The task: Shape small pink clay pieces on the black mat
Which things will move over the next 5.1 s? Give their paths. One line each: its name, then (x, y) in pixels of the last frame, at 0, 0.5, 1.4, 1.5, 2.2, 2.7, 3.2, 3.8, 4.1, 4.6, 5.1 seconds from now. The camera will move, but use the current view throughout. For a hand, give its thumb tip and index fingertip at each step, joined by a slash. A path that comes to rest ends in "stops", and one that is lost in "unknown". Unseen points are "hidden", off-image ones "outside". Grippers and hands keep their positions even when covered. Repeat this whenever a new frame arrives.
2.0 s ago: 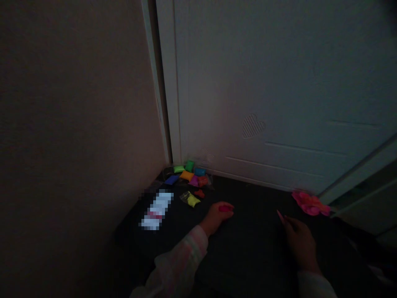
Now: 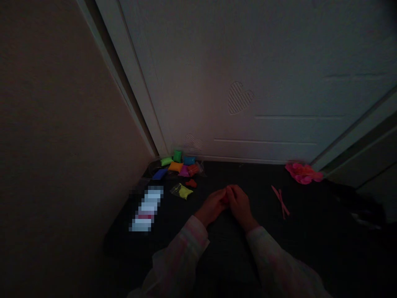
large pink clay lump: (222, 196) (217, 193) (219, 189) (219, 189) (218, 187) (218, 187) (212, 185) (216, 186) stops
small pink clay piece: hidden hidden hidden hidden hidden (230, 193) (251, 192) (228, 193) (232, 193) hidden hidden
left hand: (227, 188)/(230, 190) (220, 185)/(219, 183) (224, 187)/(223, 185) (225, 187)/(224, 186) (224, 187)/(220, 184) (227, 191)/(221, 184) (222, 188)/(216, 182) (224, 188)/(219, 184) (225, 191)/(222, 186) (222, 189)/(217, 183) (219, 186)/(217, 183)
right hand: (228, 187)/(225, 191) (222, 194)/(219, 187) (220, 198)/(218, 186) (221, 197)/(219, 187) (229, 190)/(228, 190) (225, 195)/(224, 191) (247, 189)/(246, 187) (223, 195)/(224, 189) (225, 193)/(226, 193) (238, 186)/(238, 182) (243, 180)/(241, 191)

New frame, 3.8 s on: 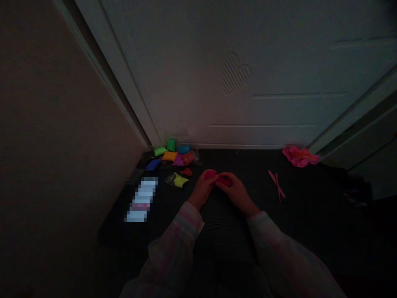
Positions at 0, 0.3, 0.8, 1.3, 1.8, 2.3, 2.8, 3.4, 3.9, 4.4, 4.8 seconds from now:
small pink clay piece: (224, 180) (227, 181) hidden hidden hidden hidden (237, 181) hidden hidden hidden hidden
left hand: (219, 176)/(215, 173) (221, 179)/(217, 174) (217, 178)/(212, 171) (215, 174)/(212, 172) (208, 170)/(210, 169) stops
right hand: (218, 183)/(219, 177) (221, 182)/(222, 181) (233, 173)/(233, 169) (238, 167)/(237, 178) (230, 174)/(235, 167) (230, 173)/(233, 170) (236, 172)/(236, 171) (231, 173)/(235, 167) (244, 165)/(234, 173) (231, 173)/(234, 166) (228, 174)/(231, 171)

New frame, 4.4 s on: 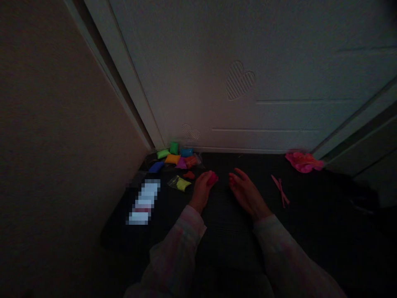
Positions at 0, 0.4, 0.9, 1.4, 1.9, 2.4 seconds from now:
left hand: (211, 172)/(211, 174) (210, 172)/(211, 174) (210, 172)/(211, 174) (210, 172)/(211, 174) (210, 172)/(212, 174) (221, 183)/(220, 174)
right hand: (234, 177)/(237, 170) (231, 178)/(234, 175) (229, 178)/(234, 186) (234, 174)/(234, 189) (232, 179)/(230, 174) (233, 177)/(231, 175)

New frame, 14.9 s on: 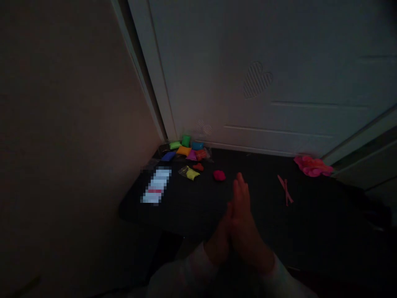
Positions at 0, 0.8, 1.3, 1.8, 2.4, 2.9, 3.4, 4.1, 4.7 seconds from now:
small pink clay piece: hidden hidden hidden hidden hidden hidden hidden (227, 189) (242, 181)
left hand: (225, 201)/(234, 189) (229, 199)/(246, 192) (221, 196)/(236, 189) (216, 194)/(228, 186) (212, 181)/(225, 177) (222, 184)/(227, 175) unknown
right hand: (225, 222)/(230, 187) (230, 228)/(235, 191) (226, 218)/(230, 188) (215, 227)/(218, 194) (211, 210)/(215, 183) (209, 204)/(209, 179) (212, 192)/(212, 172) (234, 195)/(234, 186) (242, 187)/(243, 179)

